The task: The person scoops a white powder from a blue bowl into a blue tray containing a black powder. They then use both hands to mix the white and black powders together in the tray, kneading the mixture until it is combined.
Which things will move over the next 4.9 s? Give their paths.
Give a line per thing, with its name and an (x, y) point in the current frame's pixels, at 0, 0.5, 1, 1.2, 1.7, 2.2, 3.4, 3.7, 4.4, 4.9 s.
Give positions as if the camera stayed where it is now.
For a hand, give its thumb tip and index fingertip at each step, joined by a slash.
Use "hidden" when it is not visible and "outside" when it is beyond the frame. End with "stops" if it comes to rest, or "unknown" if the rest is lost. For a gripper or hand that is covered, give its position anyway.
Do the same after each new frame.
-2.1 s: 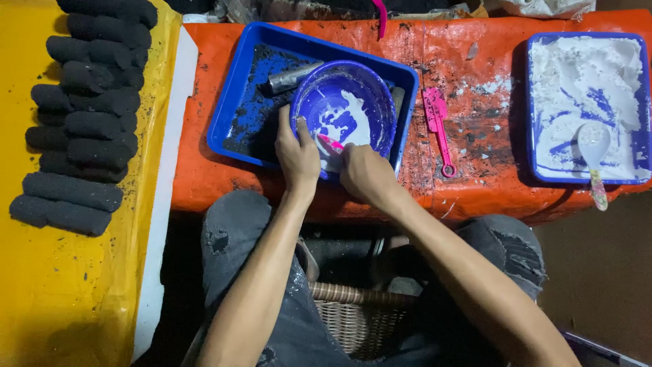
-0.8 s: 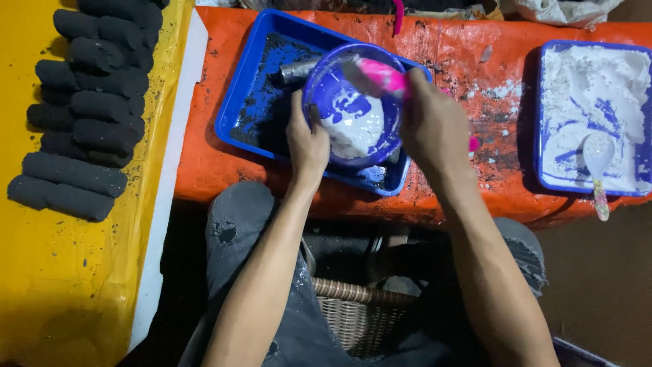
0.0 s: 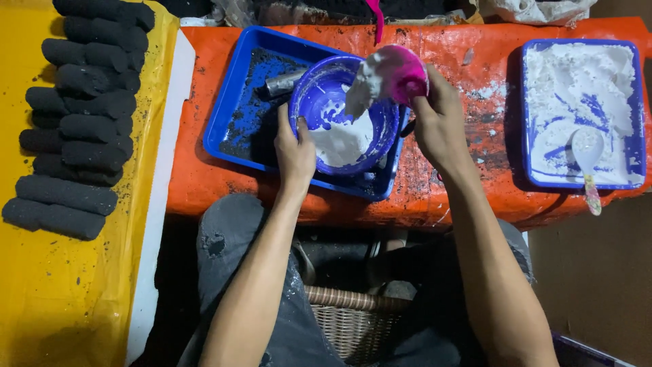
pink plastic ladle: (409, 87) (405, 88) (401, 93) (399, 92) (409, 88) (400, 104) (394, 102) (381, 114) (379, 118) (373, 114)
right hand: (412, 86)/(399, 86) (404, 102)/(399, 72) (403, 110)/(393, 78) (401, 105)/(389, 83) (413, 97)/(404, 86) (408, 106)/(390, 86) (382, 118)/(385, 114) (364, 124)/(371, 124) (374, 126)/(371, 118) (355, 124)/(371, 134)

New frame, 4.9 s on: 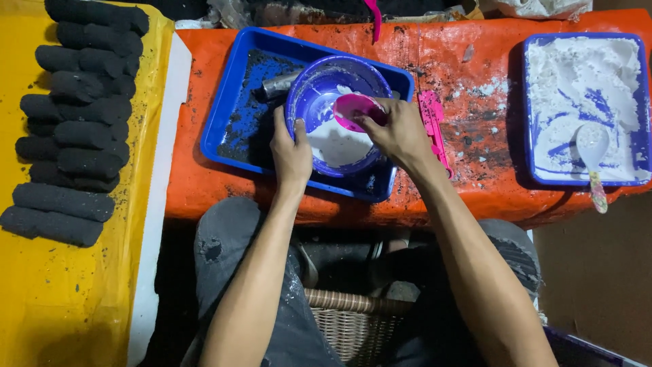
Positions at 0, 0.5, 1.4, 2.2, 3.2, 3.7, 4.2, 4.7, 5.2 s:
pink plastic ladle: (370, 114) (373, 121) (374, 113) (369, 127) (367, 138) (357, 145) (344, 149) (367, 108) (389, 107)
right hand: (352, 124)/(368, 134) (353, 127)/(362, 136) (357, 114)/(368, 135) (360, 146)/(366, 118) (367, 140)/(367, 141) (356, 146)/(354, 151) (338, 154)/(336, 151) (376, 120)/(369, 102) (386, 104)/(397, 102)

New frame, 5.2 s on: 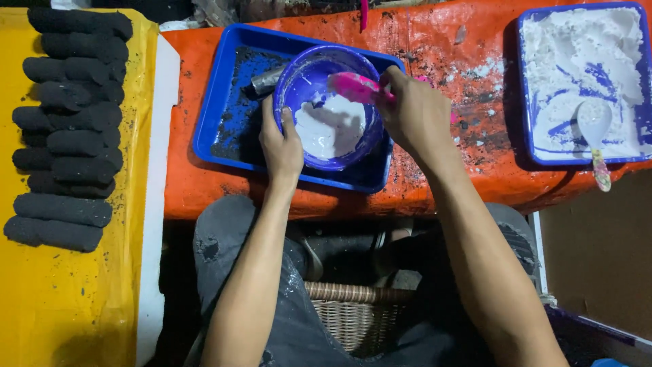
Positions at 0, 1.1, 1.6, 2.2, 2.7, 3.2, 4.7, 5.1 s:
round blue bowl: (329, 106) (382, 75) (491, 59) (486, 67) stops
pink plastic ladle: (382, 94) (503, 82) stops
pink plastic ladle: (364, 11) (364, 11) (364, 11) (364, 11) outside outside outside outside
deep blue rectangular tray: (297, 108) (297, 108) (301, 109) (331, 121) (323, 119) stops
left hand: (284, 108)/(278, 92) (317, 119)/(319, 95) (332, 192)/(335, 178) (382, 182)/(381, 167) (307, 98)/(312, 93) (314, 101)/(316, 102) (313, 107)/(314, 104) (314, 101)/(315, 100)
right hand: (373, 91)/(385, 88) (434, 98)/(425, 100) (500, 93)/(502, 94) (496, 129)/(510, 131) outside outside outside outside

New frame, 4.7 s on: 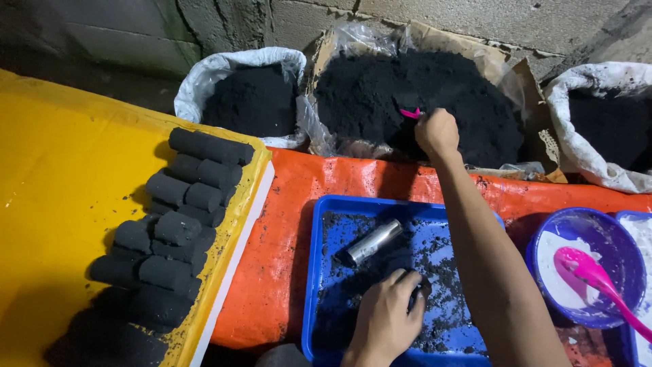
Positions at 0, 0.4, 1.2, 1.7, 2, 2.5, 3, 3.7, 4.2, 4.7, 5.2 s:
pink plastic ladle: (418, 115) (422, 114) (430, 110) (491, 193) (483, 271) (446, 190) (376, 125) (409, 122) (497, 226) (501, 334) (506, 310)
left hand: (420, 293)/(419, 286) (424, 289)/(422, 282) (422, 288)/(420, 288) (399, 264)/(403, 265) (388, 260)/(393, 254) (393, 263)/(393, 250) (391, 259)/(389, 254) (393, 262)/(389, 258) (373, 258)/(379, 257) (366, 255)/(376, 261) (371, 258)/(374, 255)
right hand: (426, 116)/(425, 128) (426, 114)/(430, 129) (439, 111)/(437, 125) (499, 195)/(490, 205) (494, 286)/(495, 278) (458, 190)/(452, 208) (388, 123)/(389, 131) (419, 124)/(424, 136) (498, 226)/(500, 227) (492, 327)/(491, 318) (496, 317)/(504, 298)

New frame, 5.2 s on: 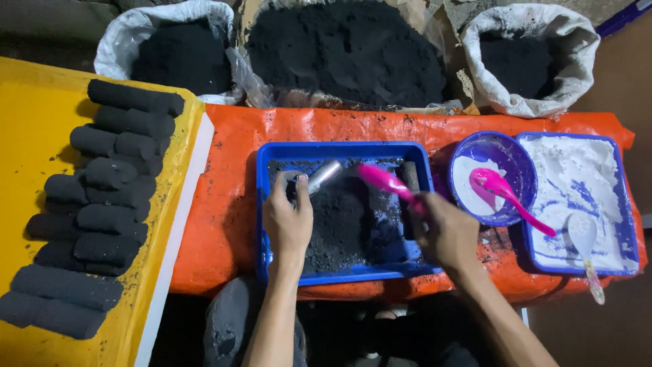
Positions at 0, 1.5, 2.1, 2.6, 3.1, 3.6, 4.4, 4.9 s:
pink plastic ladle: (395, 187) (401, 45) (429, 138) (419, 178) (412, 86) (415, 65) (372, 56) (411, 163)
left hand: (299, 177)/(304, 177) (304, 172)/(309, 177) (292, 175)/(299, 175) (299, 180)/(299, 178) (368, 230)/(358, 190) (361, 219)/(358, 195) (354, 217)/(352, 199) (323, 187)/(317, 171)
right hand: (413, 219)/(417, 202) (405, 47)/(402, 47) (440, 150)/(437, 142) (437, 197)/(438, 189) (418, 95)/(419, 91) (425, 74)/(422, 74) (378, 65)/(377, 62) (429, 168)/(425, 160)

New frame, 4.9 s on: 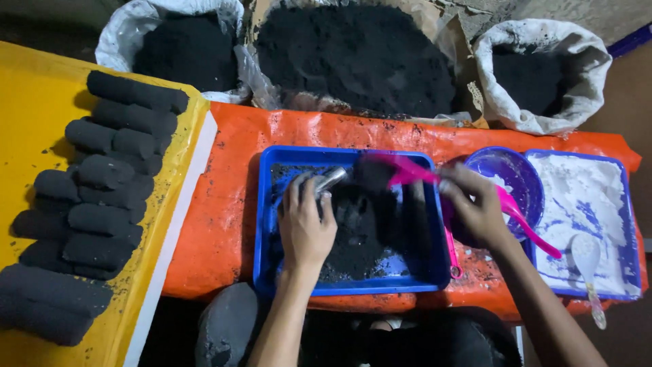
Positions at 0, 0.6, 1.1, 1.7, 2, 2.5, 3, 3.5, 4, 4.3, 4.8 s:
pink plastic ladle: (416, 173) (395, 92) stops
left hand: (327, 196)/(321, 178) (363, 220)/(358, 192) (357, 237)/(360, 218) (354, 215)/(354, 199) (354, 215)/(353, 198) (356, 218)/(357, 202) (381, 239)/(375, 229) (380, 230)/(386, 215) (381, 228)/(388, 220) (384, 230)/(387, 223) (390, 244)/(390, 231)
right hand: (437, 182)/(432, 174) (427, 107)/(445, 92) (399, 255)/(396, 230) (354, 242)/(353, 234) (353, 238)/(349, 230) (376, 232)/(366, 221) (415, 219)/(413, 216) (407, 212)/(401, 185) (400, 209)/(392, 186) (410, 212)/(400, 194) (406, 240)/(397, 204)

